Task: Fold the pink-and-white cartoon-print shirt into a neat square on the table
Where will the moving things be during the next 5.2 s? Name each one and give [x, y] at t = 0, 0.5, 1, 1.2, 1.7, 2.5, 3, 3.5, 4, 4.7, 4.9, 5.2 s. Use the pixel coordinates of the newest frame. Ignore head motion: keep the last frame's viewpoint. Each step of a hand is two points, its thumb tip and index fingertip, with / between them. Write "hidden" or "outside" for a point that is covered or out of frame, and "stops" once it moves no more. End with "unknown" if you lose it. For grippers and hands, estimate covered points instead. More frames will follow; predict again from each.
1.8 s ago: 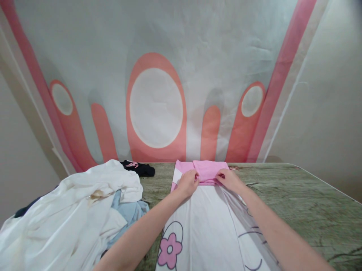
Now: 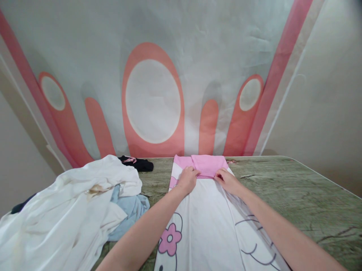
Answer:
pink-and-white cartoon-print shirt: [209, 211] [209, 211] [208, 211] [209, 211] [209, 211] [212, 228] [214, 227] [215, 233] [215, 237] [215, 235] [215, 236] [214, 232]
left hand: [197, 175]/[201, 174] [201, 179]/[205, 177] [202, 178]/[205, 174] [203, 180]/[206, 177] [203, 178]/[203, 177] outside/[192, 239] [185, 242]/[187, 214] [190, 224]/[190, 199] outside/[188, 243] outside outside outside
right hand: [216, 177]/[216, 179] [219, 175]/[216, 177] [221, 176]/[219, 169] [220, 177]/[218, 169] [223, 176]/[226, 168] [250, 248]/[235, 216] [242, 229]/[233, 202] unknown

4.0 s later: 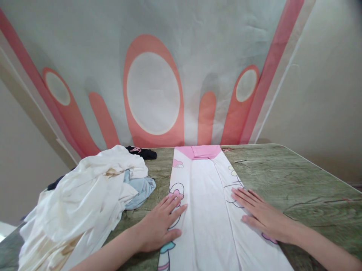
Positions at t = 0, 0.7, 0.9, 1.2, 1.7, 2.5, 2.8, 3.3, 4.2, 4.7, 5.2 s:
pink-and-white cartoon-print shirt: [208, 203] [208, 200] [207, 199] [206, 197] [206, 195] [204, 169] stops
left hand: [181, 233]/[187, 207] [160, 262]/[178, 258] [160, 261]/[174, 257] [165, 256]/[176, 254] [170, 233]/[184, 235] [182, 169]/[179, 158] [181, 176]/[181, 167] [177, 183]/[179, 176] [176, 184]/[177, 179] [175, 186]/[177, 181] [173, 189]/[177, 183]
right hand: [244, 218]/[232, 196] [283, 255]/[263, 247] unknown

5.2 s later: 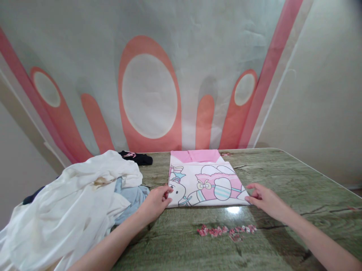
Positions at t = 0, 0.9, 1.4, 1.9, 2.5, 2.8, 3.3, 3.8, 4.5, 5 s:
left hand: [170, 200]/[174, 193] [206, 237]/[205, 207] [202, 237]/[197, 204] [196, 198]/[193, 182] [175, 176]/[175, 166] [174, 167]/[172, 160] [181, 167]/[178, 162] [177, 159]/[178, 161] unknown
right hand: [247, 198]/[247, 191] [223, 227]/[213, 203] [235, 219]/[233, 194] [226, 188]/[225, 173] [226, 172]/[226, 164] [224, 165]/[228, 159] [222, 164]/[224, 158] stops

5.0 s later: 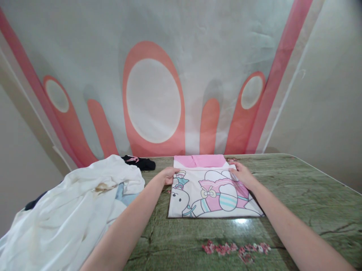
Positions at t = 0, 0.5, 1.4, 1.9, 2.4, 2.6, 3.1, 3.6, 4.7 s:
left hand: [184, 170]/[183, 171] [182, 179]/[175, 167] [180, 192]/[175, 177] [180, 173]/[176, 167] [182, 170]/[181, 166] [181, 171]/[180, 165] [183, 177]/[180, 167] [182, 181]/[181, 165] [183, 167]/[185, 161]
right hand: [230, 169]/[229, 164] [229, 169]/[229, 163] [234, 173]/[235, 172] [232, 171]/[232, 171] unknown

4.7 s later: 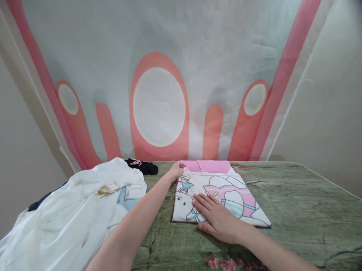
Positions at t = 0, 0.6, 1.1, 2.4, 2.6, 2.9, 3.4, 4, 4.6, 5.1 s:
pink-and-white cartoon-print shirt: [214, 193] [211, 191] [212, 193] [215, 207] [215, 207] [215, 208] stops
left hand: [187, 173]/[189, 166] [202, 198]/[199, 182] [202, 202]/[198, 186] [198, 252]/[199, 218] [198, 259]/[202, 227] outside/[209, 242] outside/[203, 252] [176, 248]/[184, 222] [180, 238]/[185, 217] unknown
right hand: [199, 226]/[192, 202] [219, 192]/[221, 179] [224, 196]/[226, 182] [246, 234]/[237, 209] [255, 238]/[245, 211] unknown

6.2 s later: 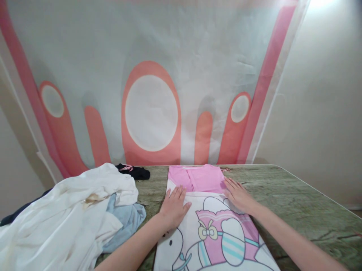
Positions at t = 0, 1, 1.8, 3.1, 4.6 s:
left hand: [192, 204]/[188, 190] [209, 217]/[207, 197] [198, 210]/[197, 194] [187, 218]/[190, 209] [155, 251]/[167, 246]
right hand: [223, 193]/[222, 182] [209, 192]/[208, 193] [220, 200]/[216, 192] [227, 213]/[218, 199] [271, 251]/[255, 246]

